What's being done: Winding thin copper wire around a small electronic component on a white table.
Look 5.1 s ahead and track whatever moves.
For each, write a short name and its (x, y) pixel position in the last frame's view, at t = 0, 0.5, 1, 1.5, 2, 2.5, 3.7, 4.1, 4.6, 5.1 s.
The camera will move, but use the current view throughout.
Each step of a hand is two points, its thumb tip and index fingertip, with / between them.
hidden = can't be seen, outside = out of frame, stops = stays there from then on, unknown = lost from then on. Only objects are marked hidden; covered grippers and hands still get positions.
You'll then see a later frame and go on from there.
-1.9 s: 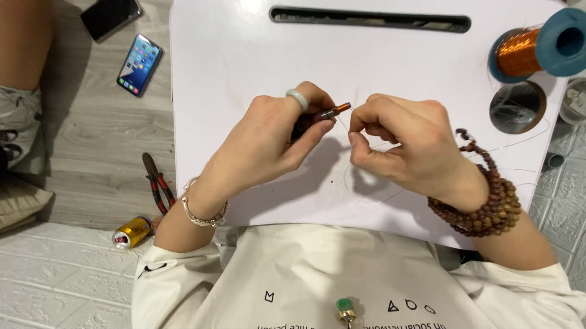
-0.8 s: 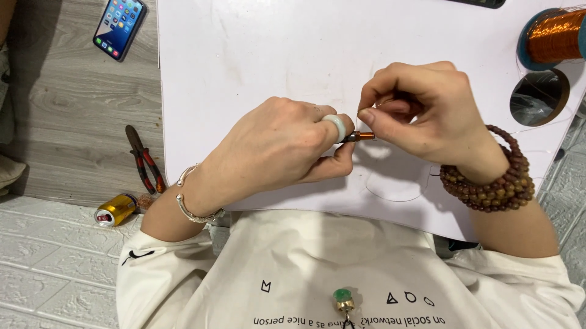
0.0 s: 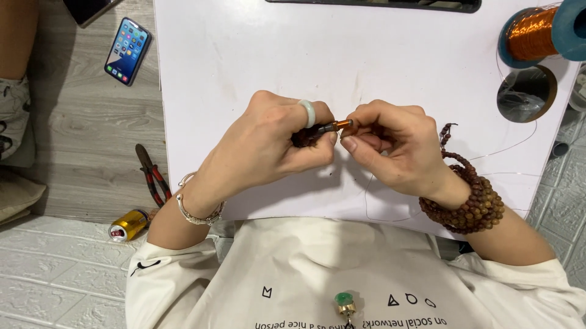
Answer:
small dark component with copper coil: (326, 129) (328, 126) (331, 128) (340, 123) (343, 123) (339, 122) (331, 122) (329, 118) (333, 119) (348, 106)
thin copper wire strand: (342, 136) (342, 135) (347, 135) (353, 126) (352, 126) (348, 126) (343, 124) (342, 123) (353, 121) (379, 98)
left hand: (328, 142)/(323, 139) (330, 139)/(326, 132) (338, 140)/(335, 131) (340, 133)/(335, 123) (329, 133)/(335, 132) (329, 124)/(340, 134) (330, 124)/(325, 146) (331, 124)/(328, 142) (332, 129)/(346, 125) (348, 118)/(359, 121)
right hand: (346, 142)/(344, 132) (348, 144)/(348, 136) (350, 140)/(349, 130) (360, 131)/(356, 118) (360, 130)/(356, 116) (351, 129)/(349, 127) (344, 129)/(341, 127) (343, 128)/(342, 124) (355, 124)/(353, 120) (385, 110)/(383, 99)

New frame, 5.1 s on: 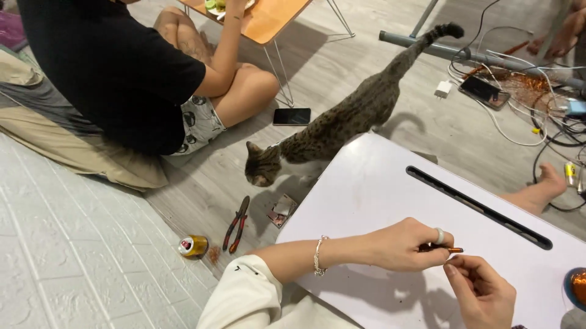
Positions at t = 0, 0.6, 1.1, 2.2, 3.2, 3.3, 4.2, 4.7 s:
small dark component with copper coil: (441, 249) (445, 255) (446, 263) (427, 262) (472, 218) (486, 223) (483, 231) (476, 230)
thin copper wire strand: (447, 262) (450, 268) (455, 268) (433, 249) (499, 289) (497, 282) (487, 239) (489, 241)
left hand: (442, 255)/(443, 263) (445, 261)/(446, 261) (449, 270)/(451, 262) (432, 264)/(436, 258) (478, 226)/(486, 219) (495, 234)/(500, 222) (485, 243)/(489, 226) (476, 247)/(485, 235)
right hand: (450, 273)/(450, 265) (454, 277)/(450, 271) (452, 270)/(447, 267) (454, 250)/(449, 250) outside/(498, 281) outside (477, 248)/(493, 241) (493, 252)/(504, 250)

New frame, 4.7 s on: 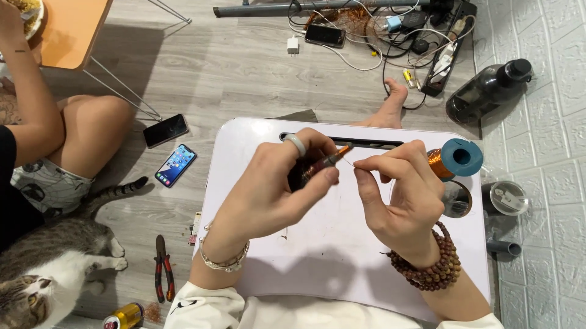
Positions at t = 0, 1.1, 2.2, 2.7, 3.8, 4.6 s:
small dark component with copper coil: (326, 162) (345, 186) (351, 186) (356, 202) (359, 205) (360, 189)
thin copper wire strand: (350, 164) (352, 175) (359, 191) (363, 196) (362, 189) (364, 179)
left hand: (331, 177)/(334, 162) (336, 197)/(337, 193) (339, 194)/(326, 201) (352, 210)/(331, 216) (349, 208)/(344, 202) (347, 196)/(349, 185)
right hand: (357, 171)/(360, 166) (356, 174)/(356, 170) (359, 197)/(365, 195) (366, 198)/(372, 193) (368, 184)/(369, 179) (374, 183)/(371, 173)

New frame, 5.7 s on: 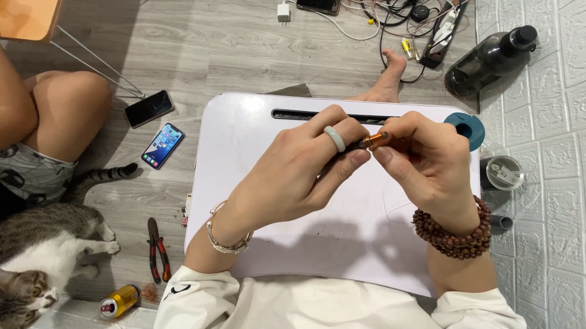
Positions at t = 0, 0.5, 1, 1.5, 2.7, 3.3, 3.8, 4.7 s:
small dark component with copper coil: (366, 143) (359, 146) (364, 147) (363, 149) (386, 187) (377, 172) (379, 171) (377, 157)
thin copper wire strand: (373, 150) (372, 152) (374, 152) (375, 150) (390, 158) (378, 152) (372, 153) (372, 148)
left hand: (362, 154)/(361, 148) (347, 158)/(353, 157) (355, 157)/(361, 156) (348, 159)/(356, 163) (376, 188)/(369, 182) (367, 168)/(365, 157) (374, 161)/(369, 147) (365, 158)/(372, 140)
right hand: (377, 154)/(379, 142) (377, 157)/(381, 147) (378, 157)/(382, 147) (380, 153)/(381, 144) (398, 140)/(408, 135) (386, 146)/(389, 139) (379, 153)/(383, 144) (379, 162)/(380, 138)

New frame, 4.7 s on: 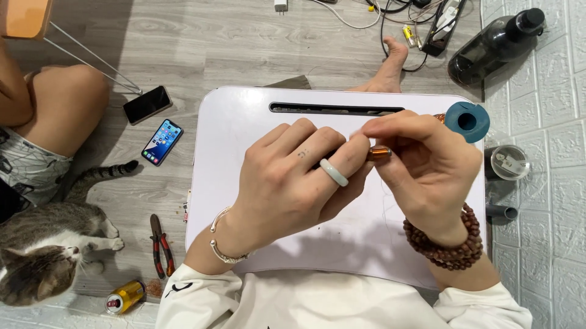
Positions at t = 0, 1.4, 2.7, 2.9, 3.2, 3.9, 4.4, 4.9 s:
small dark component with copper coil: (375, 154) (358, 156) (361, 164) (365, 165) (354, 161) (355, 148) (343, 148) (345, 150)
thin copper wire strand: (370, 143) (369, 150) (366, 155) (367, 155) (365, 154) (361, 162) (362, 154) (358, 157)
left hand: (362, 155)/(368, 136) (350, 169)/(361, 164) (352, 174)/(359, 164) (348, 171)/(356, 166) (341, 171)/(351, 171) (346, 155)/(356, 169) (347, 163)/(352, 159) (347, 163)/(352, 166)
right hand: (378, 158)/(378, 133) (374, 156)/(378, 146) (375, 159)/(373, 148) (377, 159)/(375, 146) (373, 159)/(373, 150) (371, 167)/(367, 156) (375, 160)/(374, 152) (364, 161)/(370, 154)

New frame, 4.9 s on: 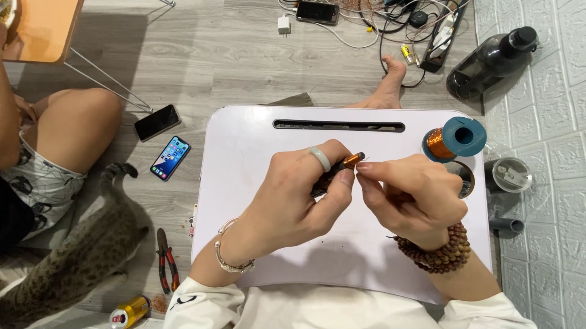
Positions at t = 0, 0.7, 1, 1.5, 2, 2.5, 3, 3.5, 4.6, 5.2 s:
small dark component with copper coil: (342, 164) (345, 167) (343, 164) (349, 165) (350, 163) (350, 166) (354, 168) (349, 164) (352, 157) (354, 158)
left hand: (345, 177)/(349, 180) (346, 179)/(351, 177) (344, 176)/(349, 176) (346, 177)/(357, 170) (349, 173)/(360, 161) (351, 176)/(364, 167) (353, 178)/(366, 169) (348, 173)/(362, 167) (350, 166)/(362, 156) (353, 170)/(362, 155)

